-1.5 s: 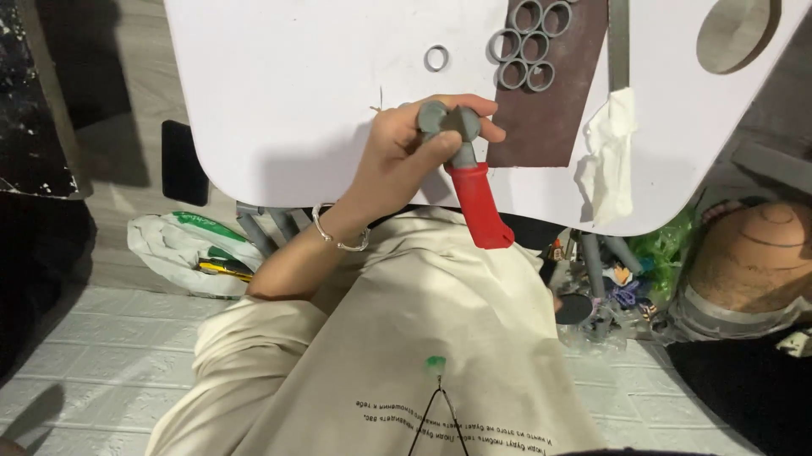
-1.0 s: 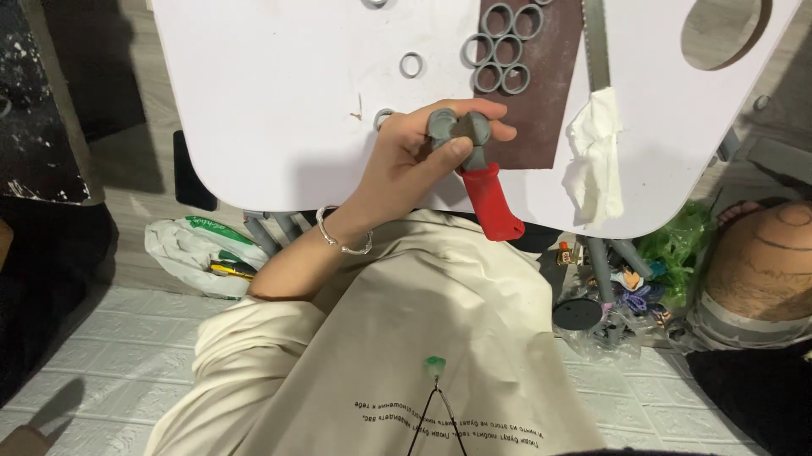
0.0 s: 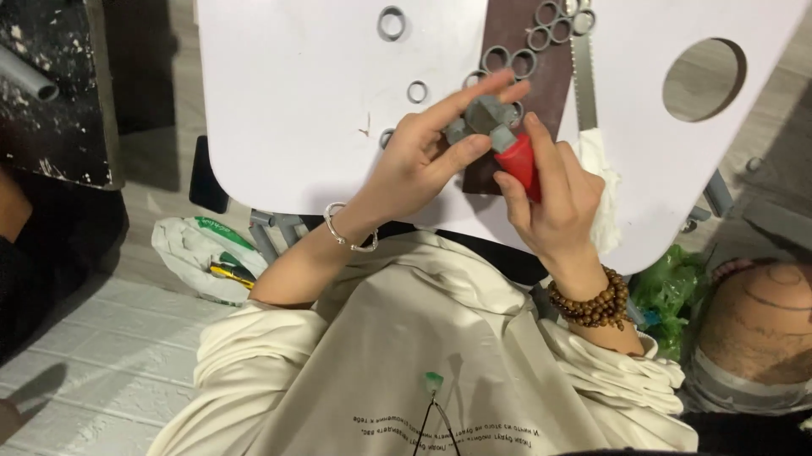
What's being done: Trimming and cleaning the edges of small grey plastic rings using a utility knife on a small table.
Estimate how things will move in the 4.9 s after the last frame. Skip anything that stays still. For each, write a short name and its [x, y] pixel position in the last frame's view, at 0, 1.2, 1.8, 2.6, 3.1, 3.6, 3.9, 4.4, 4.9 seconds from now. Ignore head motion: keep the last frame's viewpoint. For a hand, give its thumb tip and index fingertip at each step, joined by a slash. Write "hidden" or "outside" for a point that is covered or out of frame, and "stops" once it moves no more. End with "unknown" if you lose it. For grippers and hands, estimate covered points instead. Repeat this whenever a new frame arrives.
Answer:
red utility knife: [515, 157] [519, 152] [515, 148] [518, 149] [519, 150] [535, 136] [538, 144] [505, 160] [490, 163]
grey plastic piece of joined capped rings: [480, 119] [479, 104] [479, 106] [478, 110] [481, 111] [479, 108] [471, 102] [448, 128] [435, 140]
left hand: [491, 139]/[509, 74] [485, 126]/[519, 76] [489, 121]/[515, 86] [491, 130]/[512, 85] [495, 119]/[520, 80] [511, 126]/[516, 68] [484, 111]/[504, 77] [466, 146]/[482, 114] [461, 151]/[460, 117]
right hand: [500, 174]/[532, 122] [504, 162]/[525, 147] [499, 157]/[527, 131] [499, 160]/[527, 142] [499, 160]/[529, 129] [516, 149]/[534, 128] [521, 159]/[540, 125] [487, 166]/[511, 142] [472, 169]/[494, 152]

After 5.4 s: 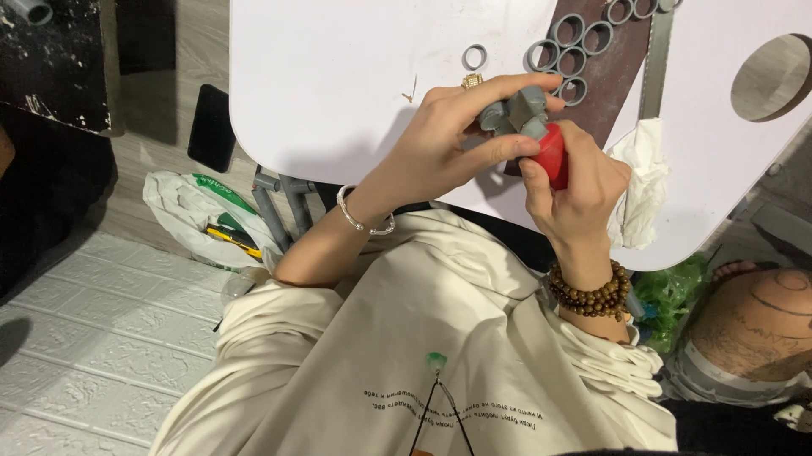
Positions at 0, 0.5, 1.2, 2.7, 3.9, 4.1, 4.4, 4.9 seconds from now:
red utility knife: [548, 149] [546, 158] [551, 149] [655, 114] [536, 171] [537, 170] [534, 169] [530, 163]
grey plastic piece of joined capped rings: [511, 111] [513, 120] [508, 114] [459, 110] [496, 134] [496, 134] [493, 135] [487, 129]
left hand: [535, 145]/[557, 83] [529, 145]/[551, 94] [533, 130]/[545, 91] [474, 127]/[494, 100] [507, 161]/[530, 113] [511, 159]/[528, 110] [509, 151]/[525, 110] [511, 142]/[520, 101]
right hand: [531, 159]/[553, 130] [528, 164]/[549, 141] [530, 154]/[558, 133] [612, 107]/[650, 98] [519, 183]/[550, 144] [519, 183]/[548, 148] [514, 180]/[547, 144] [510, 171]/[537, 144]

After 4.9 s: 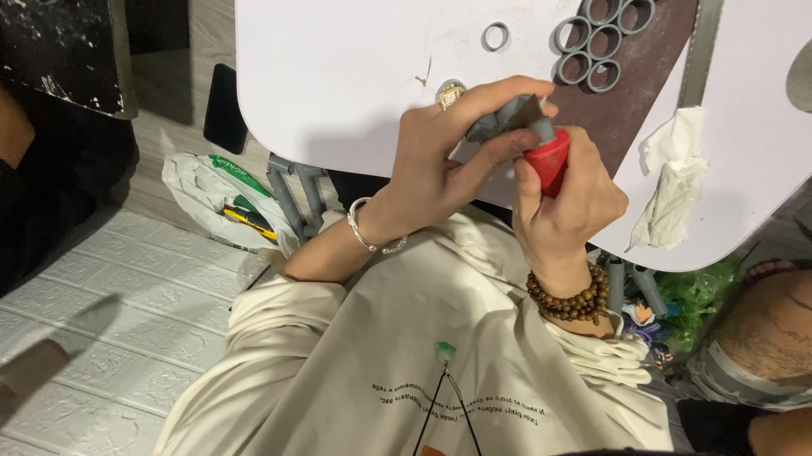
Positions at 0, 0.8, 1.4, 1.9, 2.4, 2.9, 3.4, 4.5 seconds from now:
red utility knife: [549, 156] [594, 148] [553, 154] [560, 152] [551, 172] [552, 180] [552, 169] [567, 168]
grey plastic piece of joined capped rings: [502, 120] [494, 107] [437, 103] [462, 99] [502, 138] [509, 148] [503, 133] [507, 132]
left hand: [528, 134]/[540, 89] [515, 126]/[527, 87] [491, 93]/[489, 105] [481, 105]/[499, 84] [520, 166]/[546, 119] [526, 167]/[546, 124] [523, 167]/[538, 108] [522, 156]/[523, 134]
right hand: [527, 164]/[558, 135] [560, 144]/[593, 127] [536, 144]/[574, 117] [530, 157]/[563, 120] [528, 180]/[560, 134] [534, 188]/[565, 137] [523, 180]/[558, 126] [543, 175]/[587, 116]

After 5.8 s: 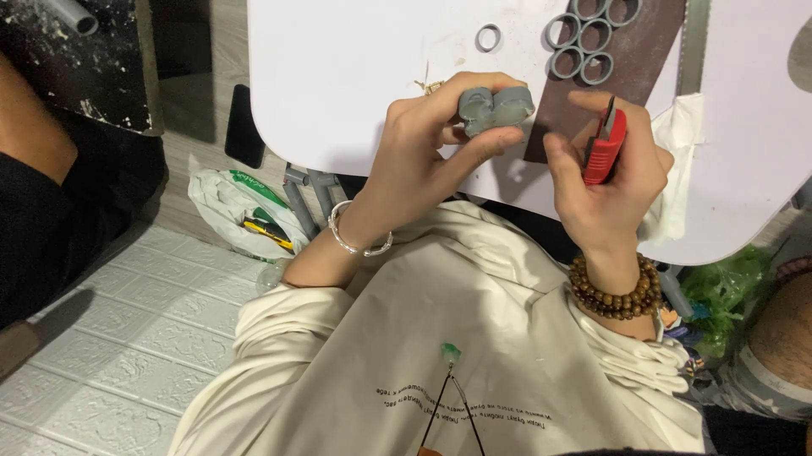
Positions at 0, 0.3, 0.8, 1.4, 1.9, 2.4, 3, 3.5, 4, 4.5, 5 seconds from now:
red utility knife: [605, 142] [576, 148] [663, 95] [561, 158] [555, 159] [548, 151] [550, 140] [587, 149] [562, 157] stops
grey plastic piece of joined capped rings: [495, 109] [510, 119] [500, 109] [499, 110] [498, 115] [498, 115] [493, 109] [511, 101] [521, 108] [510, 124] [512, 123]
left hand: [518, 133]/[515, 97] [520, 144]/[529, 103] [510, 126]/[520, 106] [531, 148]/[525, 115] [529, 148]/[514, 114] [516, 136]/[516, 98] [505, 127]/[504, 94] [521, 106]/[503, 113] [513, 127]/[535, 87] [534, 160]/[547, 106] [526, 143]/[538, 110]
right hand: [555, 126]/[575, 104] [540, 121]/[549, 115] [606, 87]/[602, 89] [545, 172]/[569, 144] [533, 172]/[570, 148] [525, 164]/[556, 139] [540, 138]/[547, 142] [567, 161]/[584, 130] [542, 172]/[569, 136] [547, 165]/[584, 138] [547, 169]/[587, 127]

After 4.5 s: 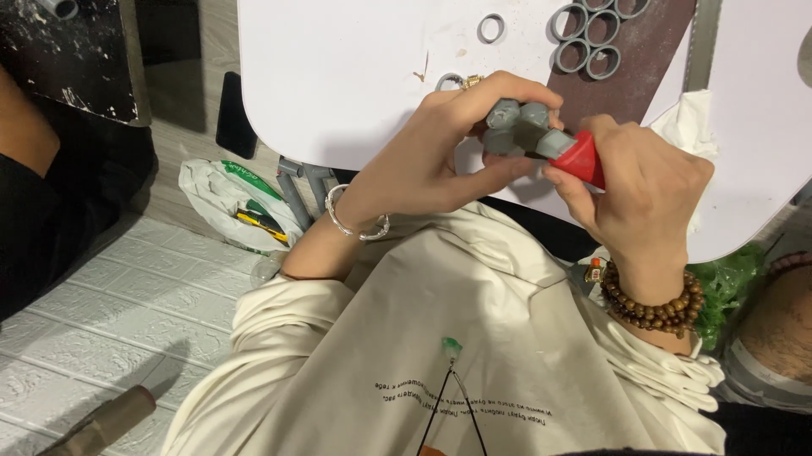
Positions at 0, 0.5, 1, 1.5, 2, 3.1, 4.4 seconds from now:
red utility knife: [575, 156] [571, 157] [567, 159] [558, 157] [582, 159] [611, 143] [604, 129]
grey plastic piece of joined capped rings: [516, 125] [519, 124] [526, 125] [524, 123] [522, 127] [518, 111] [519, 106]
left hand: [541, 163]/[556, 107] [533, 145]/[545, 110] [539, 142]/[550, 104] [542, 137]/[545, 99] [546, 162]/[546, 105] [558, 135]/[503, 139] [531, 131]/[531, 109]
right hand: [551, 165]/[589, 136] [551, 170]/[592, 126] [545, 172]/[582, 133] [538, 166]/[572, 123] [556, 171]/[596, 135] [578, 152]/[611, 119] [563, 114]/[566, 126]

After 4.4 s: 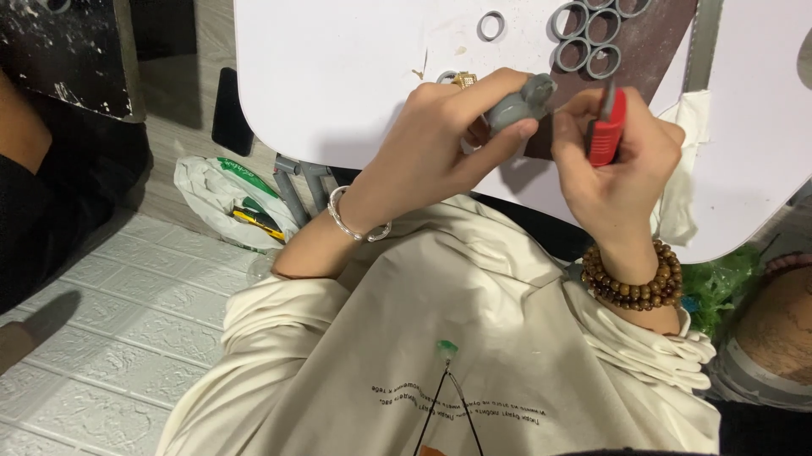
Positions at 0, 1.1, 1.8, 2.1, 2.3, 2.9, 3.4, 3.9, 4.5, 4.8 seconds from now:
red utility knife: [606, 127] [607, 120] [566, 142] [565, 140] [564, 139] [624, 127] [616, 147] [643, 23] outside outside
grey plastic piece of joined capped rings: [521, 103] [512, 92] [512, 108] [515, 109] [512, 110] [517, 103] [537, 111] [587, 12] outside outside
left hand: [533, 128]/[533, 106] [523, 111]/[523, 105] [535, 138]/[516, 112] [528, 130]/[512, 114] [530, 131]/[508, 117] [541, 121]/[536, 100] [542, 121]/[547, 99] [580, 52]/[584, 2] outside outside
right hand: [565, 111]/[568, 123] [556, 134]/[591, 92] [543, 150]/[566, 125] [540, 147]/[573, 110] [539, 147]/[574, 110] [575, 110]/[590, 95] [565, 108]/[575, 110] [618, 17]/[632, 22] outside outside

